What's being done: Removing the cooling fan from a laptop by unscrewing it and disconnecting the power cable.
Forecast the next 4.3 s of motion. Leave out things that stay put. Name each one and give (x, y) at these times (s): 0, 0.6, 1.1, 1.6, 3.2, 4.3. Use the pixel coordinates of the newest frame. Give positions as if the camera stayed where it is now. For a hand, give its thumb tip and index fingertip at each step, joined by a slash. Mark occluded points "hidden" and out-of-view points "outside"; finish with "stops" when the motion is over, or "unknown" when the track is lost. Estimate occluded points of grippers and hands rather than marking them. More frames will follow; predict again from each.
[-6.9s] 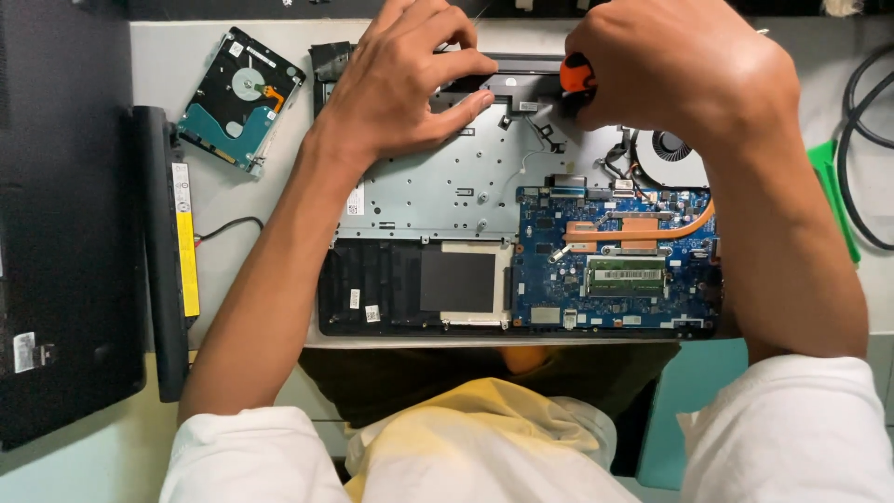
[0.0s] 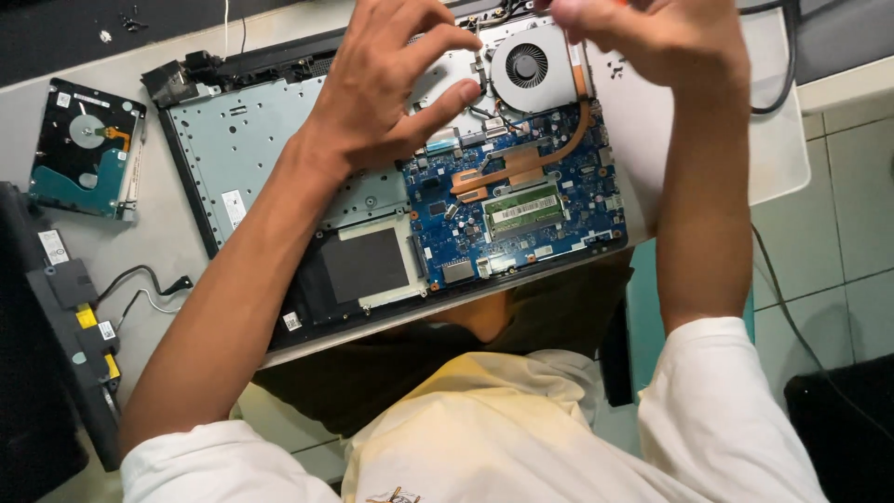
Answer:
orange and black screwdriver: (636, 4) (362, 38) (433, 62) (399, 50) (345, 86) (345, 86)
black curved tweezers: hidden hidden hidden (524, 13) (601, 9) (580, 132)
left hand: (471, 89)/(471, 48) (395, 56)/(377, 42) (455, 60)/(426, 60) (440, 27)/(414, 48) (483, 204)/(490, 118) (484, 196)/(495, 120)
right hand: (567, 18)/(571, 17) outside outside unknown

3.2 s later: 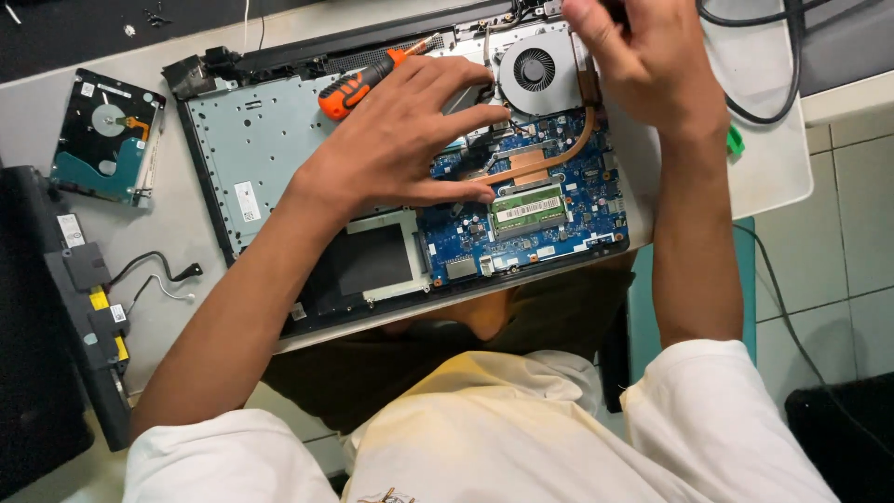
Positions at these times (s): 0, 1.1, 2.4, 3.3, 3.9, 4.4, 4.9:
black curved tweezers: (615, 11) (589, 130) (595, 126) (578, 138) (578, 137) (593, 121) (593, 118)
right hand: (577, 15)/outside (555, 129)/(558, 115) (563, 124)/(567, 113) (551, 139)/(556, 127) (552, 137)/(555, 128) (559, 123)/(566, 109) (558, 117)/(561, 109)

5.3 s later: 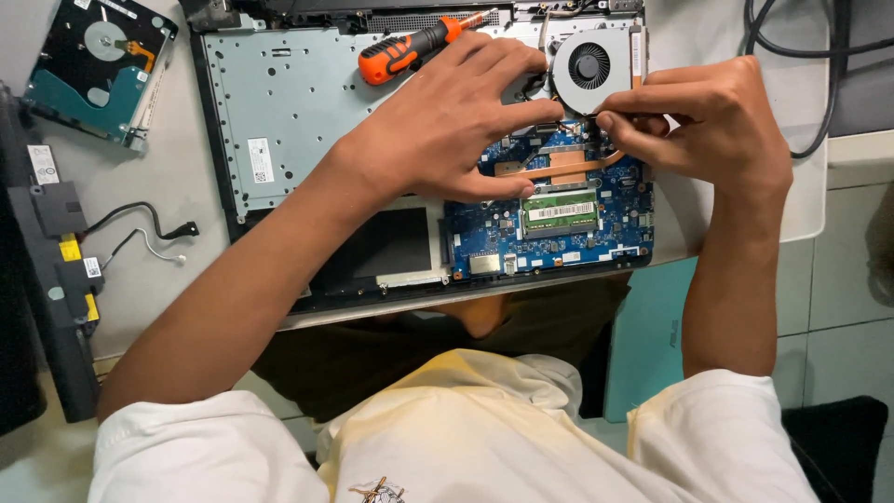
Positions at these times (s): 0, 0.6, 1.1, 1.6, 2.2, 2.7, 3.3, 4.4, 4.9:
black curved tweezers: (636, 117) (638, 124) (618, 115) (648, 91) (650, 99) (652, 98) (651, 101) (654, 75) (662, 42)
left hand: (534, 186)/(556, 110) (533, 185)/(556, 112) (564, 123)/(565, 103) (567, 120)/(564, 113) (554, 121)/(566, 112) (552, 120)/(567, 110) (544, 125)/(562, 113) (550, 131)/(549, 87) (522, 94)/(538, 43)
right hand: (600, 117)/(605, 114) (595, 125)/(600, 114) (589, 113)/(600, 98) (620, 86)/(631, 77) (614, 95)/(623, 82) (617, 95)/(627, 81) (613, 100)/(626, 84) (632, 71)/(637, 59) (657, 51)/(661, 43)

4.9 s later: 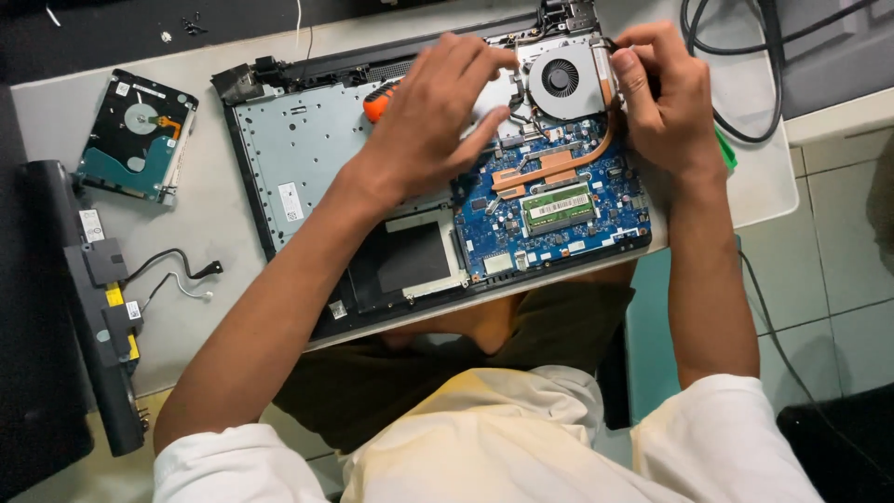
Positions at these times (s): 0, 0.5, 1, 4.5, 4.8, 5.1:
black curved tweezers: (622, 50) (593, 42) (566, 35) (505, 35) (499, 42) (496, 51)
left hand: (508, 113)/(514, 68) (489, 108)/(484, 88) (494, 118)/(500, 93) (506, 74)/(508, 61) (511, 81)/(505, 71) (508, 88)/(500, 79)

